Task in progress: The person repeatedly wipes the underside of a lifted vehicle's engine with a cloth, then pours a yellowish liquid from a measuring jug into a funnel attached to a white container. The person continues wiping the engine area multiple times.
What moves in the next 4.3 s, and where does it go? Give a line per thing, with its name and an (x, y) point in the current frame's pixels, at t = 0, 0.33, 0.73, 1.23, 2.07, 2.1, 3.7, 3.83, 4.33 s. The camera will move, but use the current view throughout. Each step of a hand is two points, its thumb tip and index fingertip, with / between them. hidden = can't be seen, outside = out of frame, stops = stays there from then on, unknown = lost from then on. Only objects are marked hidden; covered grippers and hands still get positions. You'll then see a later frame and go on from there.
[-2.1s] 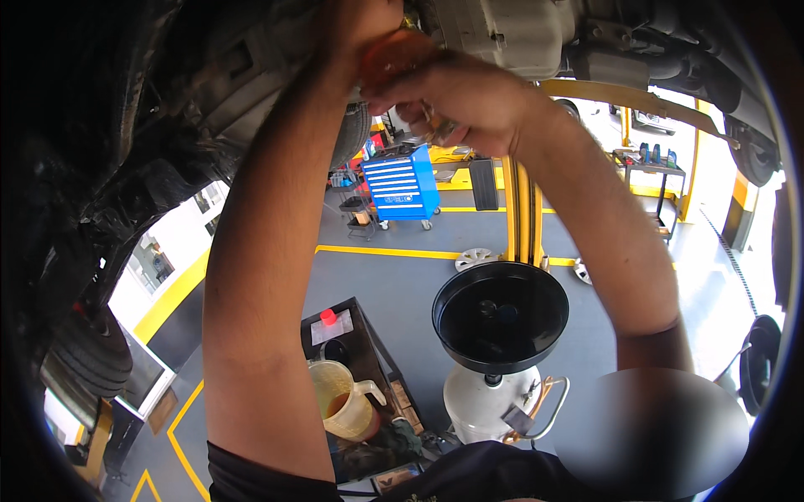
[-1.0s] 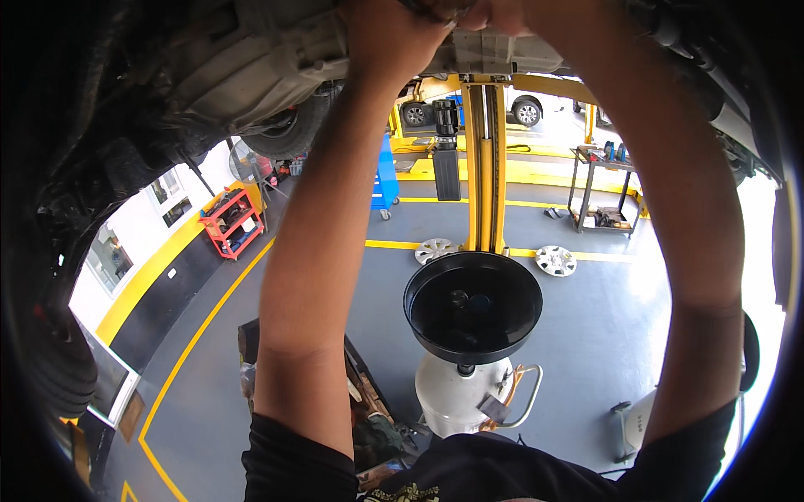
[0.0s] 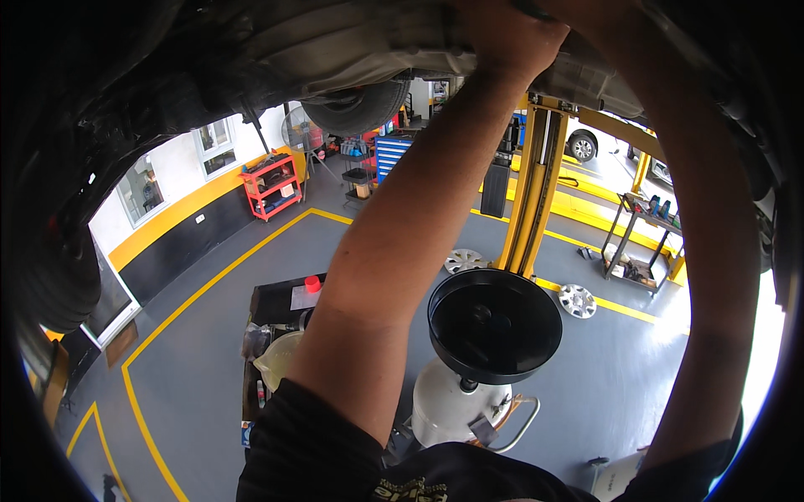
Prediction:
left hand: outside outside outside outside outside outside outside outside (558, 9)/outside
right hand: outside outside outside outside outside outside (523, 9)/outside (523, 4)/outside outside

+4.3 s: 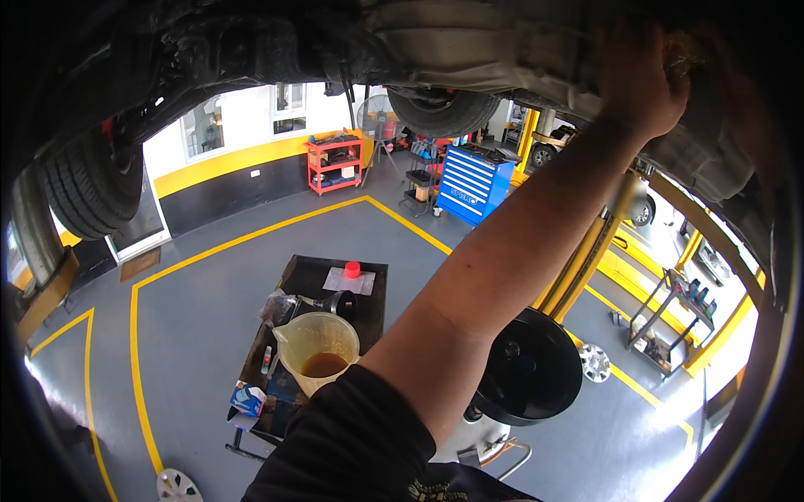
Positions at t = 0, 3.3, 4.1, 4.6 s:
left hand: (678, 78)/(659, 44) (666, 35)/(657, 42) (667, 45)/(661, 39) (685, 57)/(667, 30)
right hand: (692, 52)/(680, 29) (703, 98)/(705, 94) (707, 68)/(707, 72) (675, 45)/(676, 38)

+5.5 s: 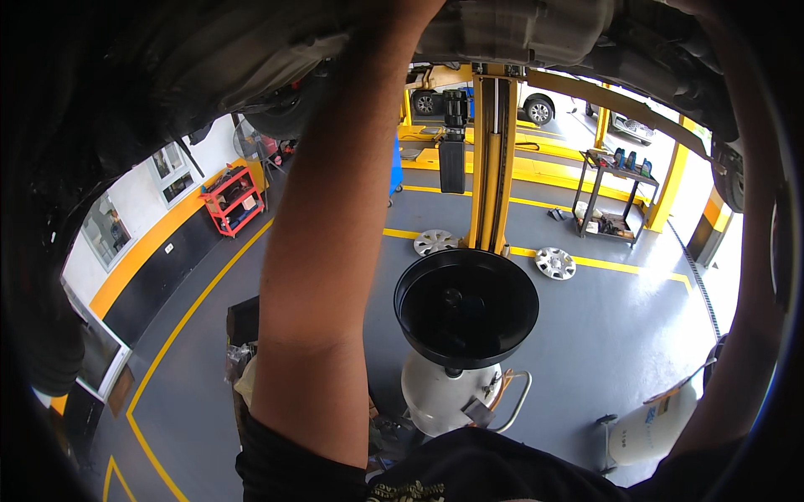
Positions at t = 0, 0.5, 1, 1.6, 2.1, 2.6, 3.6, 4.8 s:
oily clear plastic bag: hidden hidden hidden outside (477, 23) outside (403, 30) (409, 113)
left hand: outside outside outside outside outside outside outside (377, 22)/(346, 18)
right hand: outside (563, 73)/(563, 63) (581, 86)/(571, 81) (626, 1)/(611, 31) (571, 128)/(569, 109) (571, 79)/(558, 82) (453, 177)/(452, 158) (449, 224)/(451, 211)

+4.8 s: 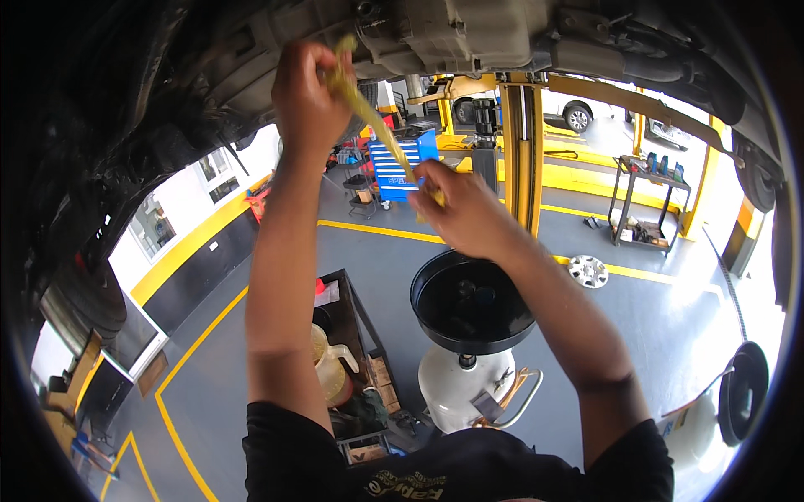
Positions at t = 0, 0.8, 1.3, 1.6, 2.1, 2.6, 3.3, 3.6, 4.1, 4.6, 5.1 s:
oily clear plastic bag: (377, 123) (327, 407) (304, 391) (319, 400) (318, 408) (321, 410) (314, 412) (314, 411) (316, 406) stops
left hand: (351, 63)/(328, 66) (316, 398)/(315, 392) (299, 389)/(298, 389) (304, 396)/(303, 393) (308, 400)/(304, 403) (309, 403)/(303, 405) (295, 406)/(297, 403) (301, 409)/(303, 402) (302, 402)/(306, 397) stops
right hand: (414, 200)/(420, 192) (323, 388)/(319, 385) (306, 394)/(307, 387) (320, 392)/(319, 388) (319, 395)/(317, 391) (316, 396)/(314, 391) (308, 400)/(305, 399) (313, 400)/(308, 402) (321, 390)/(320, 390) stops

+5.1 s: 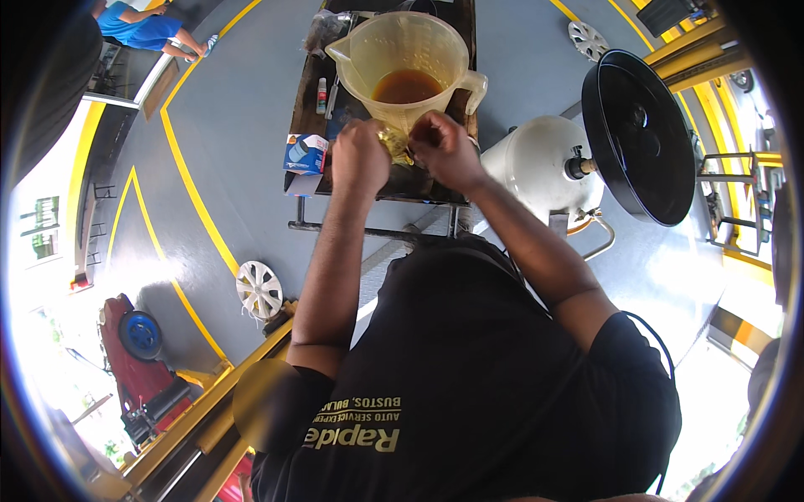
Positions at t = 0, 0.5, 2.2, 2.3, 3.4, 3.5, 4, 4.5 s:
oily clear plastic bag: (397, 146) (378, 147) (369, 151) (368, 150) (347, 144) (349, 142) (356, 146) (363, 145)
translucent plastic measuring jug: (404, 69) (404, 69) (404, 69) (404, 69) (416, 76) (417, 76) (428, 72) (434, 70)
left hand: (376, 140)/(380, 129) (358, 141)/(354, 132) (357, 147)/(349, 135) (355, 147)/(347, 135) (343, 131)/(332, 113) (346, 130)/(334, 112) (356, 131)/(347, 111) (357, 127)/(353, 105)
right hand: (418, 140)/(421, 132) (460, 170)/(476, 183) (487, 85)/(478, 90) (485, 80)/(474, 87) outside/(487, 29) outside/(481, 26) outside/(465, 3) outside

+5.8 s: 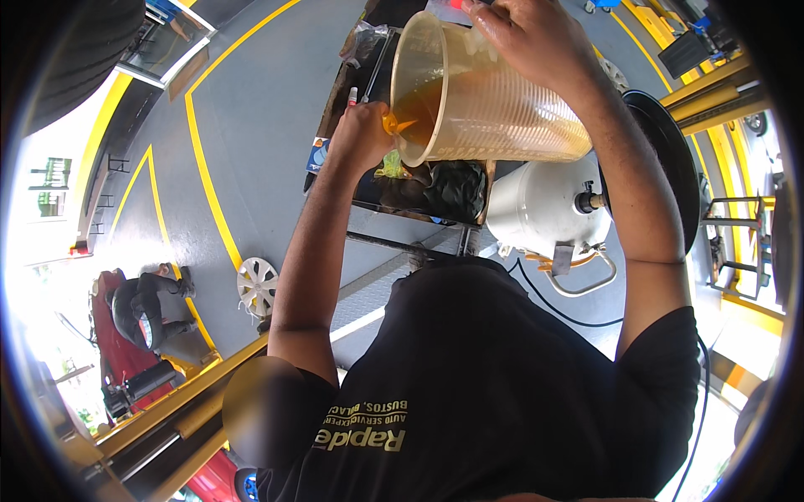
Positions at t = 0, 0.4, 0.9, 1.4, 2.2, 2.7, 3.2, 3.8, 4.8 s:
right hand: (470, 5)/(497, 34) (473, 8)/(507, 40) (472, 16)/(507, 41) (466, 8)/(505, 40) (469, 12)/(499, 35) (468, 25)/(480, 25) (475, 31)/(476, 23) (478, 36)/(463, 16) (477, 36)/(461, 17)

